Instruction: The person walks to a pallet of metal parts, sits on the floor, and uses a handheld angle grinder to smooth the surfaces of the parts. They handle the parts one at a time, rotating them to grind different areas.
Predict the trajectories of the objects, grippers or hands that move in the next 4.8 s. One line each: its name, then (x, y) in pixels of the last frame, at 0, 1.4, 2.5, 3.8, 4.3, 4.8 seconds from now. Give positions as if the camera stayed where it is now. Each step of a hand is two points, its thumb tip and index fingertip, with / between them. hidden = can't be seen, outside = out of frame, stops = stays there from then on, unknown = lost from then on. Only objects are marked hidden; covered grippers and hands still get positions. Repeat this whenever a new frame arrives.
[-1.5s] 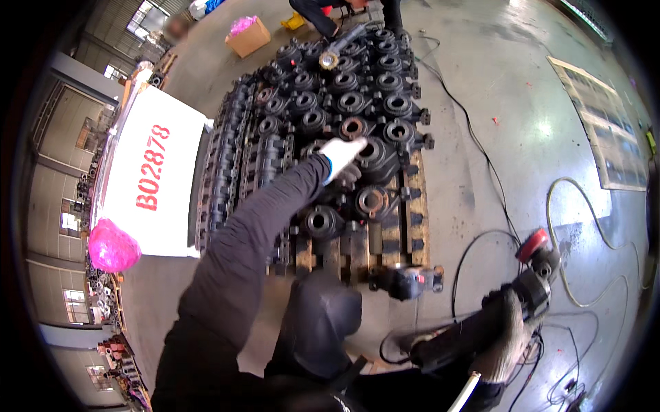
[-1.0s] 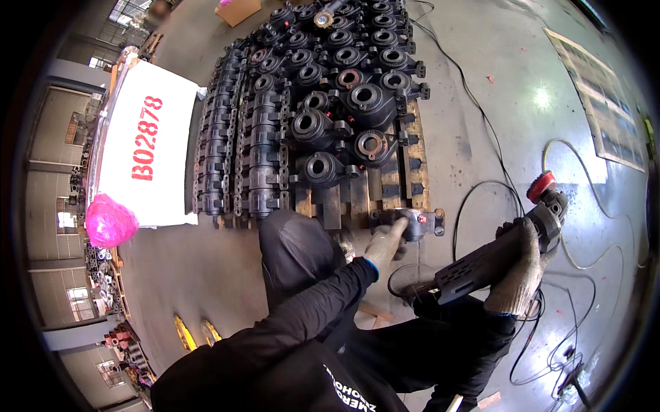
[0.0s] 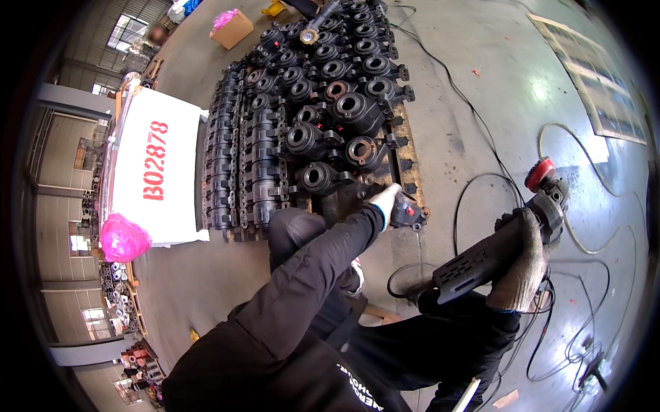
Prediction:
angle grinder with red wire cup brush: (510, 242) (488, 249) (452, 257) (478, 252) (482, 252) (473, 264)
black cast metal housing with red cap: (397, 208) (394, 200) (393, 196) (379, 197) (371, 186) (368, 189)
left hand: (396, 188)/(406, 199) (385, 239)/(388, 236) (393, 214)/(382, 214) (400, 197)/(362, 190) (387, 190)/(351, 190) (387, 191)/(344, 186)
right hand: (525, 213)/(526, 213) (488, 234)/(524, 223) (439, 240)/(494, 217) (468, 241)/(519, 228) (480, 237)/(522, 229) (471, 246)/(516, 235)

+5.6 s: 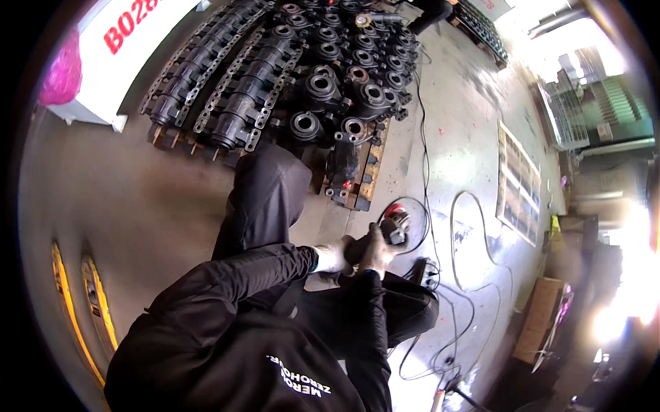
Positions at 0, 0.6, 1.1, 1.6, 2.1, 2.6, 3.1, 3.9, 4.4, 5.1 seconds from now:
angle grinder with red wire cup brush: (375, 240) (346, 233) (343, 227) (340, 228) (341, 226) (338, 224) (339, 229) (340, 228) stops
left hand: (351, 274)/(351, 245) (330, 262)/(321, 249) (323, 252)/(316, 244) (322, 256)/(316, 247) (322, 259)/(318, 248) (322, 257)/(319, 248) (321, 260)/(317, 251) (325, 259)/(317, 250) stops
right hand: (373, 228)/(403, 234) (340, 219)/(368, 229) (335, 210)/(358, 220) (332, 211)/(355, 219) (331, 210)/(355, 219) (329, 209)/(354, 216) (330, 214)/(355, 222) (330, 213)/(353, 221) (328, 212)/(352, 219) (333, 211)/(357, 219)

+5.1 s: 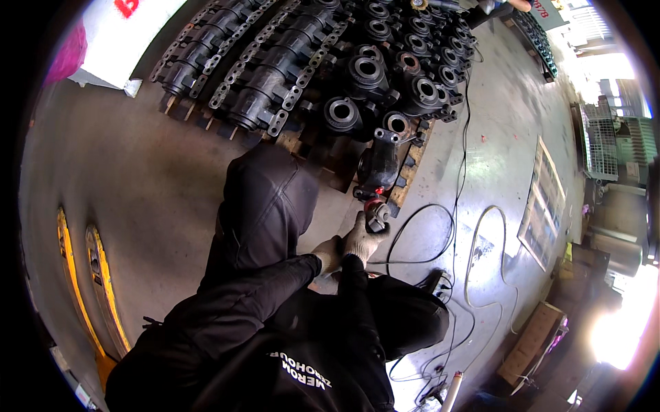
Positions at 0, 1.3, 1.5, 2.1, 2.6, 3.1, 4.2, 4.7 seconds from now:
angle grinder with red wire cup brush: (368, 228) (360, 234) (361, 231) (353, 229) stops
right hand: (363, 215)/(386, 225) (352, 219)/(376, 229) (353, 217)/(377, 225) (343, 218)/(373, 221) (340, 219)/(370, 221) (339, 218)/(369, 219) (338, 218)/(367, 220) (346, 218)/(373, 224)

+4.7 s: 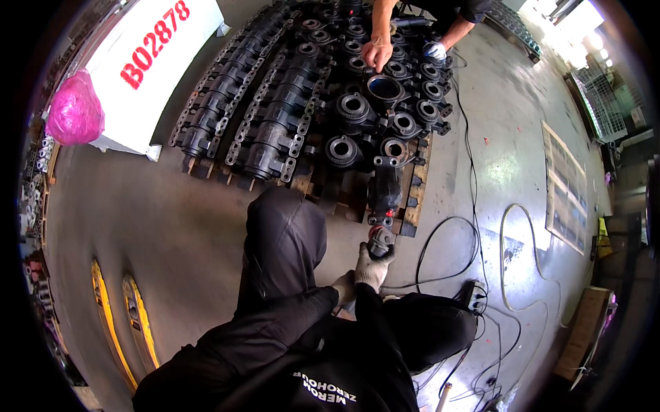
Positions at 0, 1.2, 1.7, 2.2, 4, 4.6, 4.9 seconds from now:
angle grinder with red wire cup brush: (373, 255) (379, 261) (398, 242) (386, 240) (389, 236) (384, 242) (383, 241)
left hand: (364, 285)/(362, 277) (357, 289)/(358, 282) (366, 276)/(369, 263) (363, 275)/(363, 263) (359, 245)/(369, 244) (356, 264)/(358, 254) (358, 244)/(368, 246)
right hand: (366, 245)/(394, 247) (377, 248)/(399, 257) (396, 228)/(420, 233) (386, 229)/(410, 237) (380, 225)/(409, 231) (387, 231)/(410, 241) (386, 229)/(411, 237)

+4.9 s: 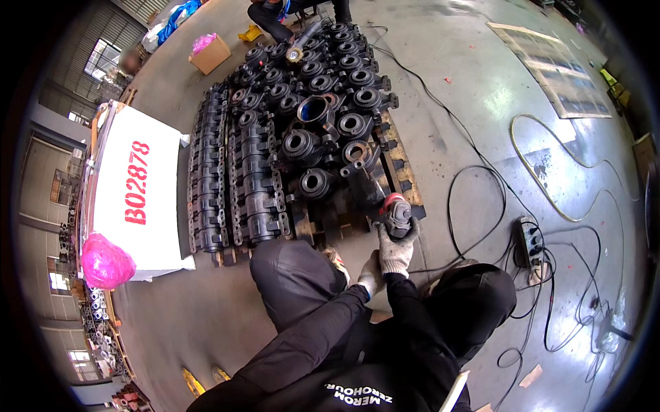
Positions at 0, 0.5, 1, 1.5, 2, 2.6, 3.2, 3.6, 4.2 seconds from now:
left hand: (378, 250)/(390, 246) (374, 259)/(378, 251) (374, 256)/(374, 250) (382, 259)/(379, 250) (381, 268)/(384, 260) (378, 267)/(377, 257) (385, 261)/(381, 250) (385, 259)/(381, 247) (387, 263)/(386, 251)
right hand: (382, 225)/(412, 217) (368, 230)/(398, 219) (366, 229)/(398, 220) (376, 227)/(408, 220) (378, 234)/(407, 227) (376, 231)/(406, 226) (377, 225)/(409, 217) (375, 225)/(408, 216) (378, 226)/(415, 218)

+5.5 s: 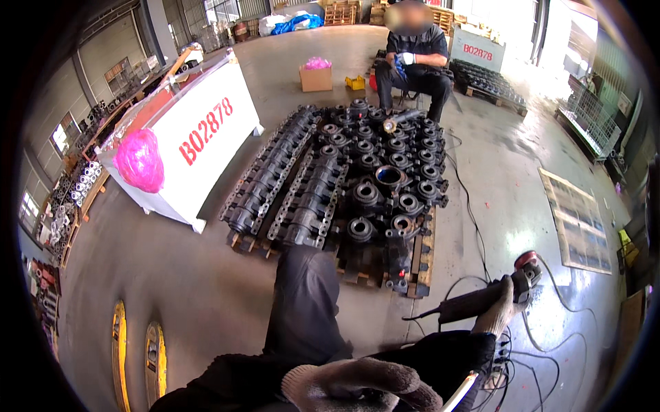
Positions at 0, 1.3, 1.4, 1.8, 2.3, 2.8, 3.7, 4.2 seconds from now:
angle grinder with red wire cup brush: (489, 296) (471, 280) (470, 280) (465, 285) (475, 291) (484, 302) (484, 298) (492, 296)
cigarette: (459, 392) (442, 365) (430, 347) (187, 287) (370, 280) outside outside outside
left hand: (385, 409)/(401, 381) (373, 339)/(382, 346) (361, 363)/(403, 348) (191, 285)/(191, 282) (374, 300)/(392, 273) (416, 399)/(481, 377) (410, 269)/(376, 254) (398, 270)/(376, 248)
right hand: (509, 279)/(525, 285) (488, 262)/(500, 268) (486, 263)/(497, 266) (482, 266)/(494, 272) (496, 272)/(495, 274) (506, 286)/(499, 286) (504, 279)/(496, 283) (509, 279)/(502, 283)

